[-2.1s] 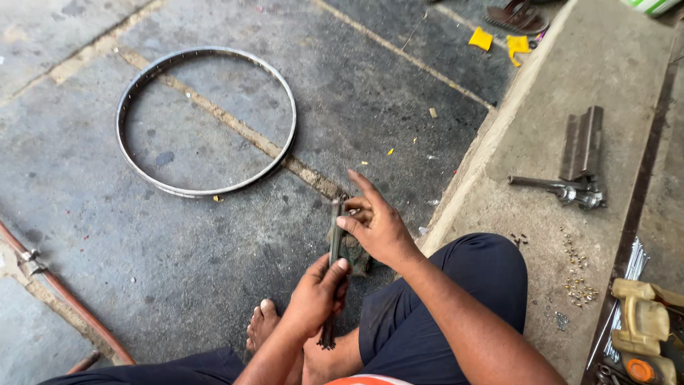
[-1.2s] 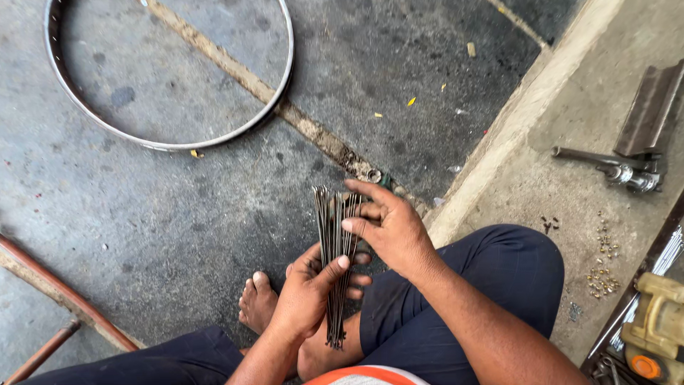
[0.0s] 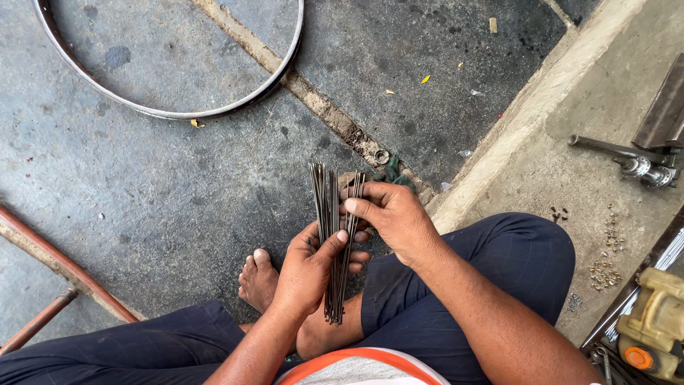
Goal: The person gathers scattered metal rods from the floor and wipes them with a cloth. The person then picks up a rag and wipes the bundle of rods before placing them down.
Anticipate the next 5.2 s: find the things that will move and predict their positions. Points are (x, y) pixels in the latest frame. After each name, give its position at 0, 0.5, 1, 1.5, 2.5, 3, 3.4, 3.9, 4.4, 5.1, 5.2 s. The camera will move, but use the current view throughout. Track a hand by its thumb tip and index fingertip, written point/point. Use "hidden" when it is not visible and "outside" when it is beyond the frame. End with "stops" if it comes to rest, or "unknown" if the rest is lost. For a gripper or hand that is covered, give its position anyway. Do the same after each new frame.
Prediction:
large bundle of metal spokes: (333, 242) (328, 238) (263, 200) (339, 207) (372, 222) (377, 226) (377, 231) (410, 258) (419, 266) (408, 266) (407, 264)
small bunch of metal spokes: (348, 237) (351, 236) (409, 198) (665, 290) (545, 250) (518, 241) stops
left hand: (341, 232)/(350, 217) (337, 229)/(345, 218) (263, 182)/(271, 179) (337, 191)/(347, 189) (385, 210)/(388, 209) (391, 212)/(397, 209) (388, 219)/(391, 217) (418, 251)/(423, 246) (430, 264)/(440, 251) (421, 264)/(428, 249) (419, 265)/(426, 250)
right hand: (351, 203)/(343, 199) (353, 202)/(344, 200) (449, 164)/(440, 161) outside (505, 248)/(511, 242) (521, 244)/(523, 243) (514, 254)/(519, 258) (549, 246)/(553, 241) (450, 236)/(442, 233) (442, 237)/(430, 223) (442, 238)/(429, 224)

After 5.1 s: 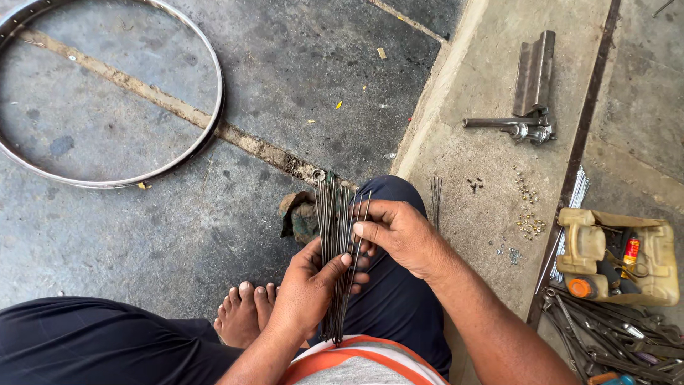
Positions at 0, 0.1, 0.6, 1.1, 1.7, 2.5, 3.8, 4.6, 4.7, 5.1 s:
large bundle of metal spokes: (337, 262) (336, 261) (339, 263) (324, 261) (318, 258) (322, 261) (335, 268) (338, 270) (336, 270) (332, 269)
few thin metal spokes: (357, 246) (358, 247) (362, 252) (378, 258) (471, 260) hidden (496, 277) stops
left hand: (347, 257)/(352, 243) (346, 258)/(352, 244) (349, 261)/(356, 247) (334, 253)/(340, 247) (327, 250)/(331, 245) (329, 254)/(332, 248) (341, 261)/(354, 255) (346, 264)/(356, 258) (342, 261)/(353, 254) (344, 264)/(349, 257)
right hand: (358, 228)/(348, 220) (358, 229)/(347, 221) (362, 233)/(355, 228) (389, 224)/(377, 222) (471, 219)/(466, 218) (431, 198)/(441, 192) (351, 233)/(351, 231) (351, 234)/(350, 235) (354, 232)/(353, 235) (359, 232)/(356, 234)

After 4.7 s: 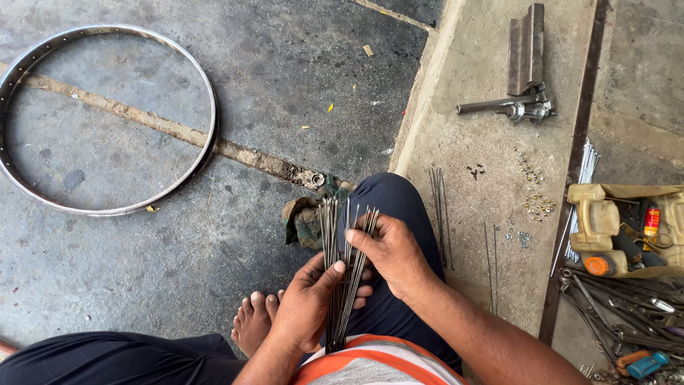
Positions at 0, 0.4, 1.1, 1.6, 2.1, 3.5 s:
large bundle of metal spokes: (336, 273) (331, 273) (330, 271) (314, 280) (324, 267) (311, 259)
small bunch of metal spokes: hidden (356, 274) (354, 272) (371, 262) (413, 268) hidden
left hand: (339, 263)/(352, 255) (343, 266)/(348, 259) (342, 264)/(350, 260) (312, 252)/(321, 254) (318, 251)/(329, 250) (308, 245)/(318, 246)
right hand: (349, 234)/(349, 237) (353, 234)/(352, 235) (354, 235)/(352, 235) (381, 235)/(372, 240) (425, 219)/(416, 225) (449, 233)/(438, 227)

